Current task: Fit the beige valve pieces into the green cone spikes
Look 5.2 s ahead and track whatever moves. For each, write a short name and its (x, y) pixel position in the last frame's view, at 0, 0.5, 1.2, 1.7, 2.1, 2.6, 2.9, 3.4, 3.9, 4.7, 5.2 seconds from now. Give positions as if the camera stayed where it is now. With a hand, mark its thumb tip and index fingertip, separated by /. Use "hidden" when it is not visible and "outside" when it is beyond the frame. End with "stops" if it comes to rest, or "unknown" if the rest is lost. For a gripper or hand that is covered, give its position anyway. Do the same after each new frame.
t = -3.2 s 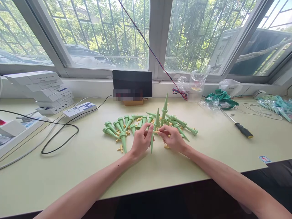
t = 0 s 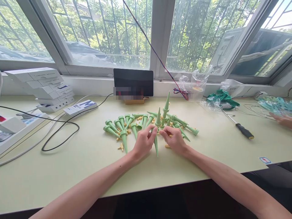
green cone spike: (156, 144) (157, 145) (153, 140) (155, 142) (154, 143) (155, 142) (156, 134) (155, 136) (157, 137) (159, 138) (159, 139)
left hand: (157, 129)/(157, 133) (160, 134)/(161, 133) (155, 125)/(155, 130) (157, 128)/(158, 128) (158, 130)/(159, 129) (159, 132)/(161, 130) (158, 133)/(162, 127) (157, 126)/(158, 124) (158, 129)/(159, 125) (162, 134)/(161, 127) (163, 136)/(161, 127)
right hand: (160, 131)/(166, 138) (162, 129)/(168, 139) (159, 132)/(159, 135) (160, 132)/(161, 137) (161, 133)/(164, 140) (161, 132)/(164, 141) (161, 129)/(167, 139) (160, 129)/(161, 131) (161, 129)/(161, 133) (163, 128)/(168, 137) (163, 127)/(169, 139)

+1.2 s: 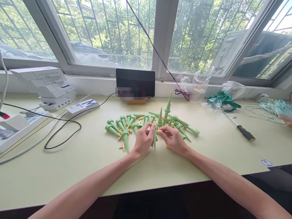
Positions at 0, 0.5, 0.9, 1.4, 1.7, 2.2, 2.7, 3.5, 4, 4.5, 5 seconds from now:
green cone spike: (155, 140) (156, 142) (156, 143) (156, 142) (157, 134) (157, 137) (158, 137) (160, 138) (160, 139) (158, 137) (158, 137)
left hand: (157, 125)/(156, 130) (158, 128)/(159, 128) (159, 130)/(161, 129) (160, 133)/(162, 130) (159, 133)/(163, 128) (158, 127)/(160, 124) (160, 129)/(160, 125) (164, 135)/(163, 127) (164, 136)/(163, 127) (160, 128)/(161, 125) (158, 127)/(160, 125)
right hand: (160, 132)/(160, 135) (162, 132)/(163, 138) (162, 133)/(165, 141) (163, 132)/(166, 142) (163, 129)/(169, 140) (162, 129)/(162, 132) (163, 129)/(163, 133) (165, 128)/(169, 137) (165, 128)/(170, 139) (163, 128)/(166, 136) (162, 129)/(162, 134)

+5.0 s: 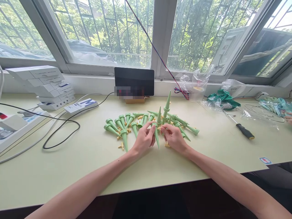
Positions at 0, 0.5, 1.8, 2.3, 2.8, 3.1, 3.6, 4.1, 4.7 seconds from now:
green cone spike: (156, 136) (158, 136) (153, 138) (153, 139) (154, 144) stops
beige valve piece: (160, 128) (160, 129) (159, 131) (160, 130) (165, 125) (165, 124) (162, 126) (161, 126) (160, 128)
left hand: (157, 126)/(159, 124) (158, 128)/(159, 125) (160, 128)/(157, 134) (161, 129)/(159, 134) (156, 134)/(151, 139) (155, 131)/(151, 133) (150, 122)/(146, 130) (151, 125)/(148, 132) (152, 125)/(148, 133)
right hand: (161, 128)/(161, 133) (161, 128)/(164, 137) (160, 131)/(163, 140) (160, 131)/(163, 141) (166, 124)/(169, 135) (166, 124)/(170, 135) (164, 126)/(163, 129) (162, 131)/(159, 129) (163, 130)/(162, 134)

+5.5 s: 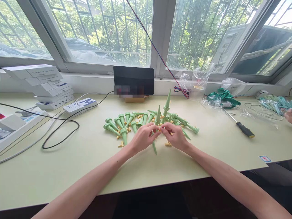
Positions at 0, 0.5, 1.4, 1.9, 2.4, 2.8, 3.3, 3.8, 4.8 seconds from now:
green cone spike: (153, 144) (153, 144) (153, 144) (153, 144) (153, 144) (153, 143) (150, 144) (150, 139) (152, 138)
left hand: (160, 133)/(160, 132) (158, 129)/(158, 130) (158, 127)/(158, 131) (159, 127)/(158, 132) (154, 124)/(150, 133) (155, 129)/(149, 134) (154, 129)/(150, 135) (151, 126)/(149, 130) (152, 124)/(151, 131)

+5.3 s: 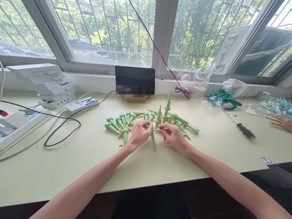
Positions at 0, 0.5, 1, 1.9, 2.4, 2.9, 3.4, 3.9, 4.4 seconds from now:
right hand: (159, 130)/(158, 131) (159, 130)/(158, 131) (159, 130)/(158, 131) (160, 128)/(160, 133) (159, 130)/(159, 131) (160, 129)/(161, 136) (160, 130)/(159, 133) (160, 131)/(159, 131) (160, 130)/(161, 133)

